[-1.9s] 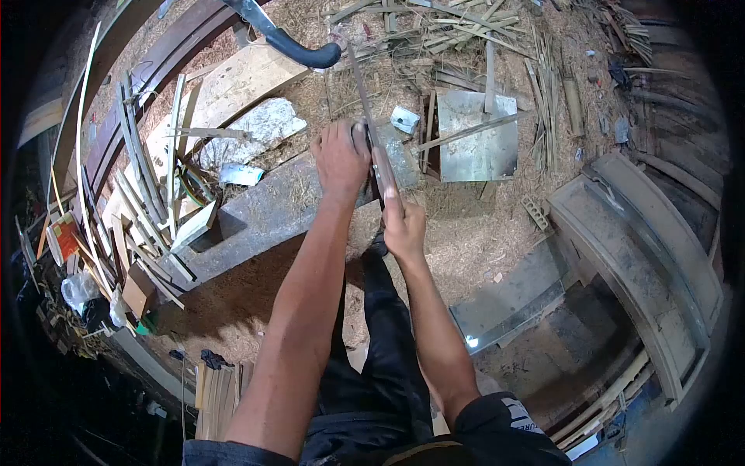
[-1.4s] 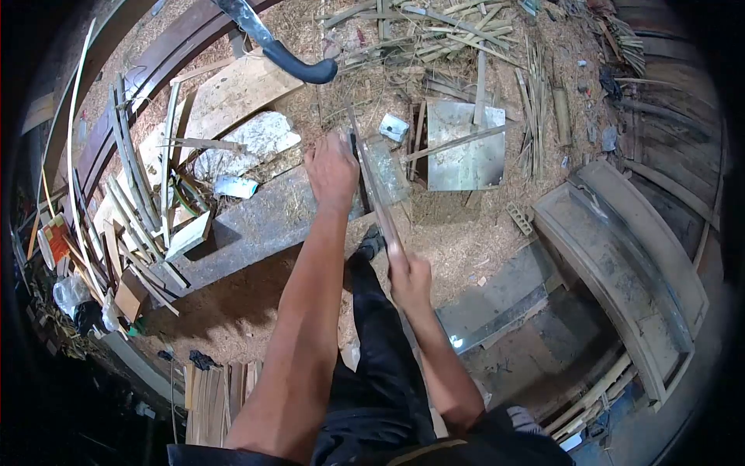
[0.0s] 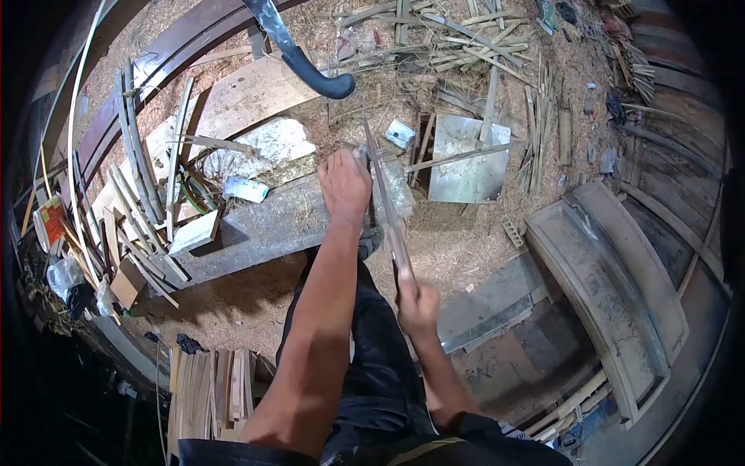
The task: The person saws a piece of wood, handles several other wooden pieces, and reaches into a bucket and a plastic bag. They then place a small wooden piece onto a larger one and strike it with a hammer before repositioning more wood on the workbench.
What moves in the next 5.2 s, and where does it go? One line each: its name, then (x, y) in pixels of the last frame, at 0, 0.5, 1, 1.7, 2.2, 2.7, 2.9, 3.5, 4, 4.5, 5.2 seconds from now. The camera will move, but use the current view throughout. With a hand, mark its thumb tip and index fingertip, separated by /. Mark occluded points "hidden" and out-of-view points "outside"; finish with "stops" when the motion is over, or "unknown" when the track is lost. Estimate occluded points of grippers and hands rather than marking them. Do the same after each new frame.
handsaw with brown wooden handle: (389, 212) (383, 185) (383, 178) (378, 167) (384, 197) (383, 203) (379, 171) (385, 192) (380, 165) (392, 215) (393, 212)
right hand: (399, 265)/(395, 283) (397, 236)/(395, 263) (400, 225)/(394, 256) (394, 193)/(392, 227) (400, 242)/(396, 273) (398, 256)/(395, 285) (396, 220)/(395, 248) (402, 238)/(401, 266) (396, 200)/(392, 237) (414, 262)/(404, 289) (409, 264)/(406, 292)

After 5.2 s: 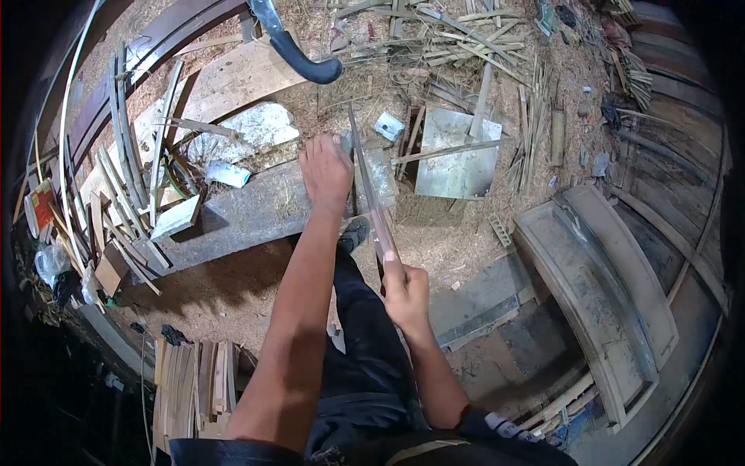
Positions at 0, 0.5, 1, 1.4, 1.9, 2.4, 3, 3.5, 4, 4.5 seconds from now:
handsaw with brown wooden handle: (372, 198) (365, 161) (359, 164) (364, 157) (378, 174) (374, 199) (381, 206) (422, 190) (439, 208) (407, 233)
flat gray-green bamboo strip: (346, 143) (342, 138) (342, 141) (342, 139) (333, 144) (297, 273) (292, 265) (331, 163) (273, 159) (294, 125)
left hand: (337, 138)/(334, 144) (333, 138)/(329, 145) (332, 138)/(331, 145) (332, 136)/(331, 144) (343, 142)/(332, 148) (300, 166)/(314, 201) (339, 182)/(324, 178) (356, 162)/(326, 163) (373, 229)/(373, 197) (361, 216)/(361, 172)
right hand: (388, 253)/(384, 282) (383, 199)/(388, 235) (375, 202)/(379, 229) (390, 188)/(387, 227) (370, 225)/(375, 248) (355, 251)/(359, 274) (360, 242)/(361, 264) (401, 229)/(400, 252) (419, 244)/(416, 263) (392, 270)/(388, 280)

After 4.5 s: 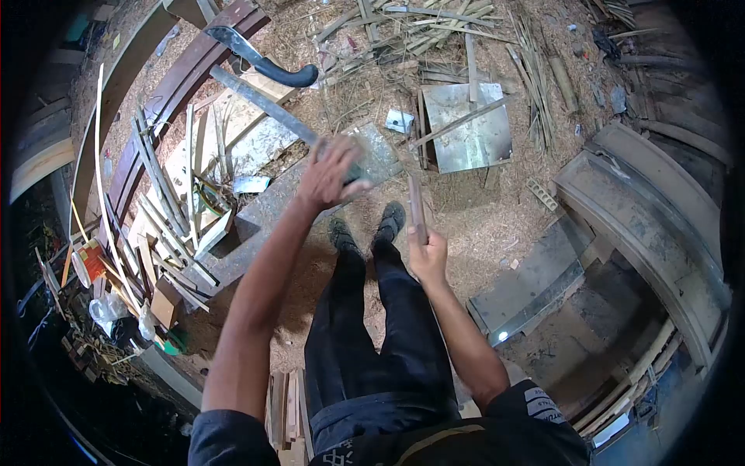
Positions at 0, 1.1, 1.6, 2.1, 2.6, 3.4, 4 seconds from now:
handsaw with brown wooden handle: (414, 186) (384, 207) stops
flat gray-green bamboo strip: (287, 121) (293, 130) (296, 131) (295, 130) (296, 130) (298, 130) (301, 134)
left hand: (369, 184)/(359, 146) (343, 151)/(309, 139) (341, 149)/(310, 138) (342, 148)/(310, 137) (346, 148)/(310, 138) (343, 150)/(313, 138) (362, 177)/(325, 145)
right hand: (408, 224)/(411, 241) (402, 256)/(406, 273) (407, 253)/(410, 274) (407, 253)/(409, 275) (405, 256)/(410, 277) (406, 253)/(410, 278) (404, 249)/(405, 273)

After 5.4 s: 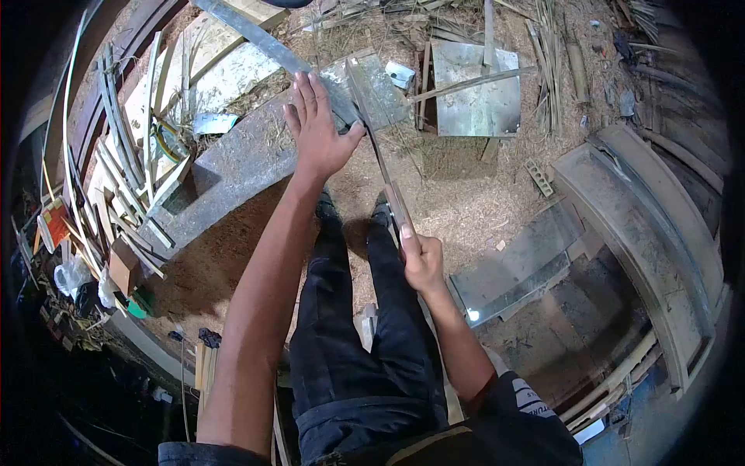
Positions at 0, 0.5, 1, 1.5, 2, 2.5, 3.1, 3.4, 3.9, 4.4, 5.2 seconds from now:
handsaw with brown wooden handle: (382, 165) (376, 155) (379, 166) (380, 169) (379, 166) (384, 182) (381, 167) (377, 154) (372, 141) (368, 132) (375, 145)
right hand: (402, 229)/(406, 259) (397, 214)/(400, 243) (399, 226)/(405, 255) (400, 236)/(404, 263) (400, 227)/(406, 254) (404, 245)/(410, 271) (400, 234)/(405, 262) (395, 221)/(400, 248) (394, 206)/(400, 237) (386, 198)/(388, 227) (391, 214)/(388, 243)

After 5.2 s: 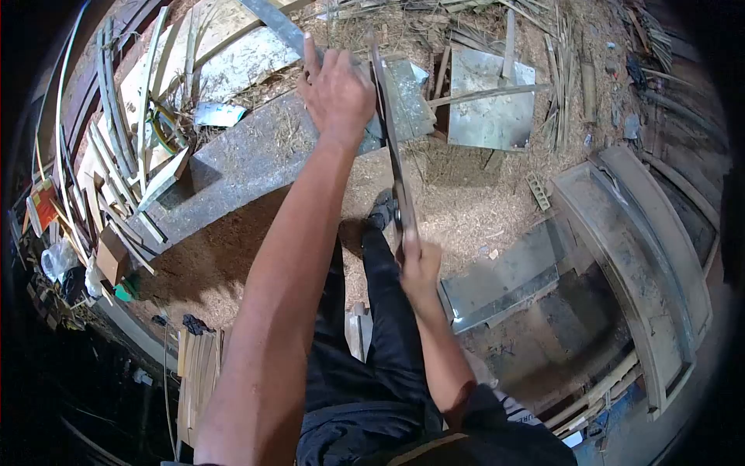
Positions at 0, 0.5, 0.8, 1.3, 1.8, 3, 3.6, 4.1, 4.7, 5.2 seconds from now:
handsaw with brown wooden handle: (395, 157) (398, 190) (401, 207) (392, 128) (399, 193) (399, 171) (403, 194) (400, 169) (405, 192) (397, 133)
right hand: (407, 233)/(399, 260) (408, 263)/(402, 283) (409, 263)/(403, 284) (404, 211)/(403, 237) (413, 269)/(404, 294) (411, 233)/(406, 258) (415, 257)/(414, 277) (414, 233)/(412, 247) (419, 247)/(418, 269) (413, 207)/(414, 233)

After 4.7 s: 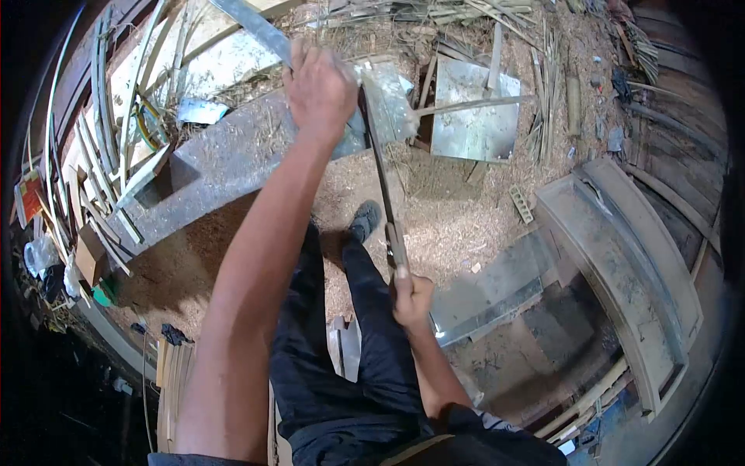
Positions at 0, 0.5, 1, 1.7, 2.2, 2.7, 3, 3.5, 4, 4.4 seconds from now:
handsaw with brown wooden handle: (385, 196) (378, 135) (399, 207) (388, 102) (298, 52) (248, 49) (242, 49) stops
flat gray-green bamboo strip: (282, 48) (280, 53) (280, 53) (245, 41) (164, 67) (109, 80) hidden hidden hidden (98, 24)
left hand: (338, 60)/(331, 58) (336, 64)/(330, 66) (334, 61)/(331, 62) (301, 106)/(319, 78) (185, 107)/(198, 62) (121, 125)/(128, 77) unknown
right hand: (399, 254)/(399, 277) (393, 211)/(394, 240) (416, 268)/(413, 293) (381, 184)/(387, 198) (279, 147)/(299, 146) (236, 136)/(243, 102) unknown

